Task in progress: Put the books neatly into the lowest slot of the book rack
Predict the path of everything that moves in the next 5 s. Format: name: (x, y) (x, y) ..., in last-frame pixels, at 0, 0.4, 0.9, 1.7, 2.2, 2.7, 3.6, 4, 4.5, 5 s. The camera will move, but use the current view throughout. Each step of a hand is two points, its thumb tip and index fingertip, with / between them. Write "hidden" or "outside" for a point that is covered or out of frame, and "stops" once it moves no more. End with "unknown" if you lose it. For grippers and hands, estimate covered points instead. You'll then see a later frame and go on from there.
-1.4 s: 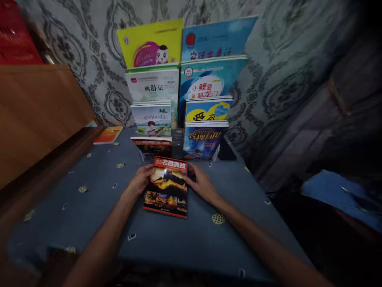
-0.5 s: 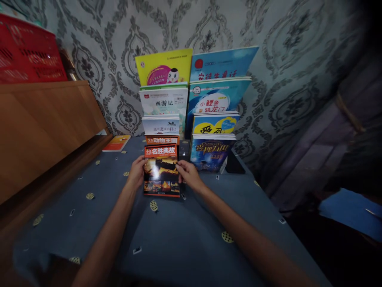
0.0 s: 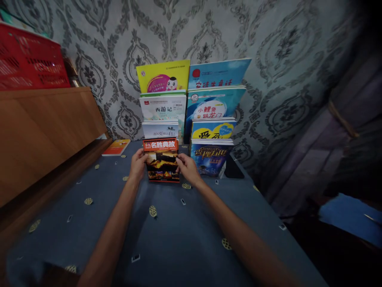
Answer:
red and black book with white title: (162, 160) (162, 149) (162, 151) (163, 158) stops
left hand: (150, 155)/(148, 149) (150, 145)/(149, 138) (149, 146)/(149, 140) (148, 151)/(147, 149) (149, 151)/(148, 150) (147, 151)/(149, 149) (147, 151)/(149, 148) (147, 151)/(149, 148) (148, 151)/(149, 149) (148, 150)/(147, 146)
right hand: (175, 158)/(174, 161) (178, 148)/(175, 149) (178, 151)/(175, 151) (177, 156)/(177, 151) (179, 155)/(176, 156) stops

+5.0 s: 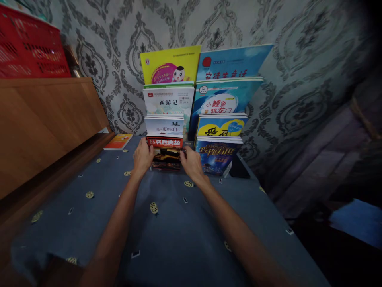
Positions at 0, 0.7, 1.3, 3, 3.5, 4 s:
right hand: (181, 151)/(180, 151) (182, 157)/(181, 154) (183, 162)/(182, 162) (144, 193)/(144, 195) stops

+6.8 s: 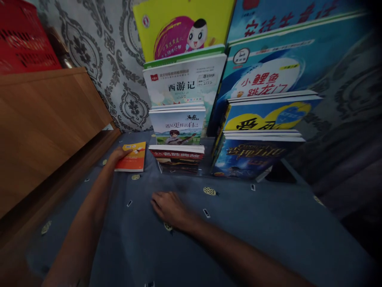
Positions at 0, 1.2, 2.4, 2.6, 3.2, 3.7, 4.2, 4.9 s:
orange and yellow book: (131, 157) (123, 178) (153, 207) (161, 210) (189, 217) stops
left hand: (133, 149)/(125, 152) (152, 154)/(150, 150) (136, 181)/(133, 182) (141, 185)/(139, 184) (159, 189)/(158, 187) (163, 192)/(165, 184) (183, 203)/(187, 195) (172, 197)/(176, 191)
right hand: (151, 202)/(154, 205) (151, 204)/(153, 207) (180, 196)/(176, 197) (190, 198)/(184, 197) (227, 196)/(221, 193) (236, 199)/(227, 194) (206, 211)/(195, 201) (212, 208)/(201, 199)

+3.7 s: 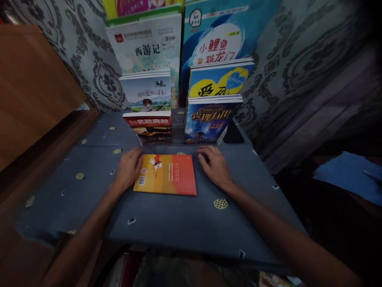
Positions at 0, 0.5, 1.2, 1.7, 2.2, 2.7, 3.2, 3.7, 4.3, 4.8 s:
orange and yellow book: (166, 174) (168, 174) (167, 174) (175, 179) (181, 186) (180, 177) stops
left hand: (143, 158)/(145, 152) (160, 164)/(164, 159) (151, 161)/(156, 157) (148, 158)/(149, 157) (153, 159)/(153, 160) (163, 154)/(165, 155) (169, 160)/(172, 156) (169, 160)/(173, 154) (186, 167)/(189, 159) (185, 167)/(188, 159)
right hand: (200, 155)/(194, 153) (178, 167)/(170, 161) (183, 164)/(174, 160) (195, 174)/(188, 167) (203, 189)/(198, 178) (203, 191)/(194, 189) (179, 162)/(174, 154) (190, 157)/(183, 151) stops

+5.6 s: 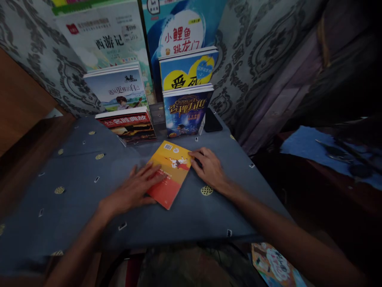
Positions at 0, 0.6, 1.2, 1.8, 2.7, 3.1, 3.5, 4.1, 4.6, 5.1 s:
left hand: (155, 199)/(166, 176) (165, 171)/(169, 163) (168, 170)/(168, 159) (155, 172)/(154, 161) (155, 171)/(149, 164) (156, 173)/(155, 166) (172, 168)/(173, 162) (186, 175)/(188, 166) (195, 210)/(194, 183) (193, 207)/(192, 186)
right hand: (191, 160)/(186, 155) (179, 169)/(172, 167) (172, 165)/(163, 156) (172, 166)/(164, 157) (190, 175)/(187, 161) (189, 154)/(183, 147) (192, 151)/(183, 145) (191, 153)/(182, 147) stops

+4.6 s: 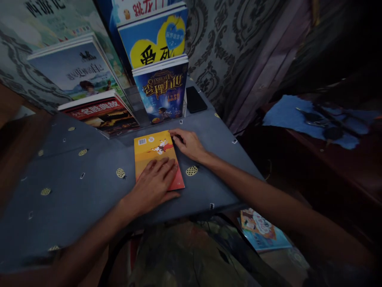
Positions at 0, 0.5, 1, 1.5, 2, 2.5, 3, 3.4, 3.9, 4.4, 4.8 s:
orange and yellow book: (157, 161) (157, 161) (159, 163) (158, 152) stops
left hand: (181, 191)/(179, 165) (179, 188)/(177, 169) (154, 164)/(152, 150) (146, 150)/(149, 144) (149, 143)/(150, 137) (146, 139)/(147, 131) stops
right hand: (174, 138)/(165, 133) (174, 138)/(165, 134) (171, 145)/(165, 140) (168, 142)/(161, 135) (167, 136)/(161, 131) (150, 139)/(143, 134) (162, 132)/(157, 126) (164, 131)/(158, 127) (163, 131)/(158, 127) (164, 131)/(158, 128) (170, 124)/(162, 121)

